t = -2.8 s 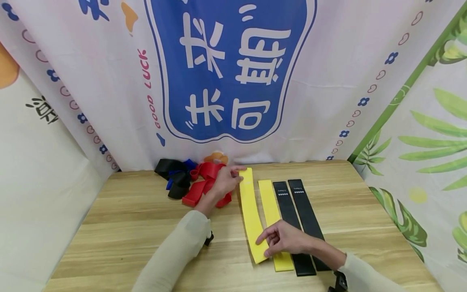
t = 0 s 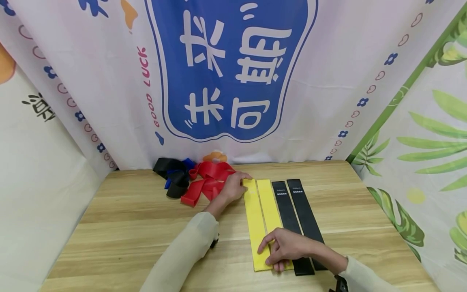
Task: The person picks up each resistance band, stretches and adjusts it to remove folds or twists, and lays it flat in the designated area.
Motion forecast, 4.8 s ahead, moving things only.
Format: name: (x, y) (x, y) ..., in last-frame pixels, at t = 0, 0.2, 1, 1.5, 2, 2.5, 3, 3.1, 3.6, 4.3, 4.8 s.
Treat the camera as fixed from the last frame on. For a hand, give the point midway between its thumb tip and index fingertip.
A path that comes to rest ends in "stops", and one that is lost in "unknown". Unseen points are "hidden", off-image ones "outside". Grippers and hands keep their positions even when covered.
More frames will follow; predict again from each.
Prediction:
left hand: (243, 183) (245, 181) (223, 179) (201, 185) (189, 195) (185, 198) (186, 198) (186, 198) (184, 198) (171, 200) (166, 192)
right hand: (256, 259) (256, 256) (248, 230) (240, 214) (233, 195) (226, 186) (221, 185) (221, 185) (219, 186) (225, 186) (229, 189)

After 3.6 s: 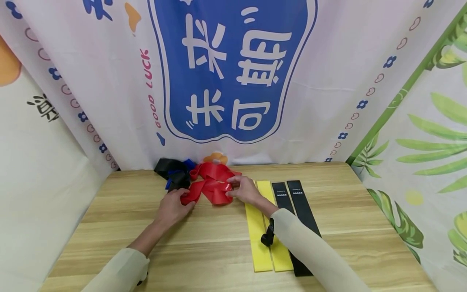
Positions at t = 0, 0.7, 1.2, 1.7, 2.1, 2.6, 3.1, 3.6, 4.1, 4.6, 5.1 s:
red resistance band: (209, 190) (208, 190) (211, 191) (207, 194) (207, 192) (208, 192) (209, 192) (211, 192) (213, 196) stops
left hand: (185, 198) (172, 200) (167, 192) (166, 193) (164, 192) (164, 191) (164, 192) (165, 193) (166, 195) (166, 195) (170, 204)
right hand: (220, 187) (225, 186) (229, 190) (231, 192) (232, 193) (234, 192) (236, 190) (240, 188) (242, 184) stops

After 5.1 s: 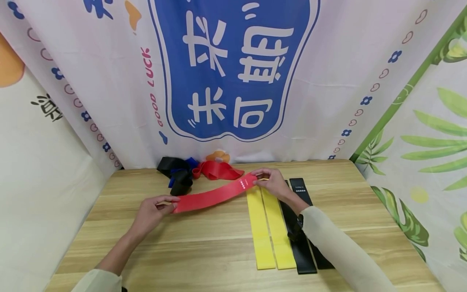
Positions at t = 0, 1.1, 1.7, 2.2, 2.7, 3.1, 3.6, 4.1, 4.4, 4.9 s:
red resistance band: (216, 196) (227, 203) (233, 206) (235, 209) (237, 211) (238, 214) (239, 218) (240, 221) stops
left hand: (173, 202) (194, 225) (207, 236) (217, 241) (223, 246) (227, 249) (232, 254) (233, 258) (235, 260) (235, 263)
right hand: (246, 179) (251, 170) (247, 168) (244, 168) (240, 169) (237, 171) (233, 174) (232, 177) stops

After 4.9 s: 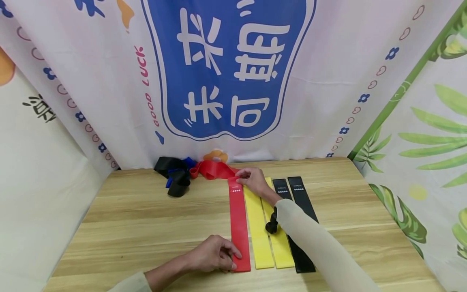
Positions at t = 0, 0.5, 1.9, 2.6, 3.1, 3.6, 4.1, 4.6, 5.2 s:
left hand: (233, 263) (232, 263) (213, 216) (194, 184) (190, 173) (192, 169) (192, 170) (189, 168) (187, 167)
right hand: (229, 178) (230, 178) (235, 174) (234, 173) (232, 173) (231, 175) (231, 175) (233, 171) (239, 164)

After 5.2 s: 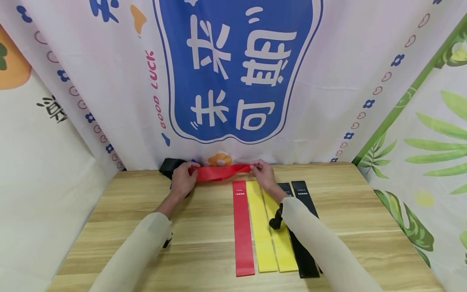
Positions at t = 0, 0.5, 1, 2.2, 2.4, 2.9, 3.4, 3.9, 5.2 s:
left hand: (192, 169) (192, 168) (195, 170) (205, 179) (203, 176) (199, 174) (197, 177) (194, 180) (184, 185)
right hand: (243, 166) (246, 163) (248, 161) (249, 161) (250, 161) (252, 160) (252, 159) (254, 157) (251, 154)

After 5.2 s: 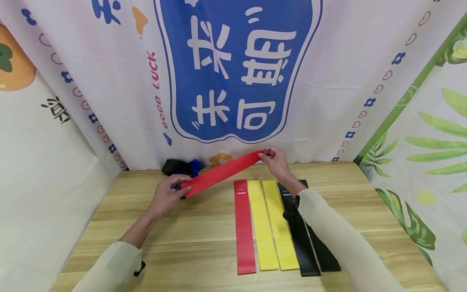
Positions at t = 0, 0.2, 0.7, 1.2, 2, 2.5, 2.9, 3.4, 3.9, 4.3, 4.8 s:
red resistance band: (221, 173) (221, 176) (222, 183) (223, 194) (224, 207) (223, 214) (224, 218) (225, 222) stops
left hand: (186, 184) (185, 188) (189, 205) (194, 223) (208, 244) (212, 250) (213, 255) (215, 259) (216, 262) (213, 258) (197, 232)
right hand: (252, 153) (250, 153) (247, 152) (239, 158) (226, 162) (220, 168) (220, 174) (218, 179) (218, 181) (219, 182) (214, 179)

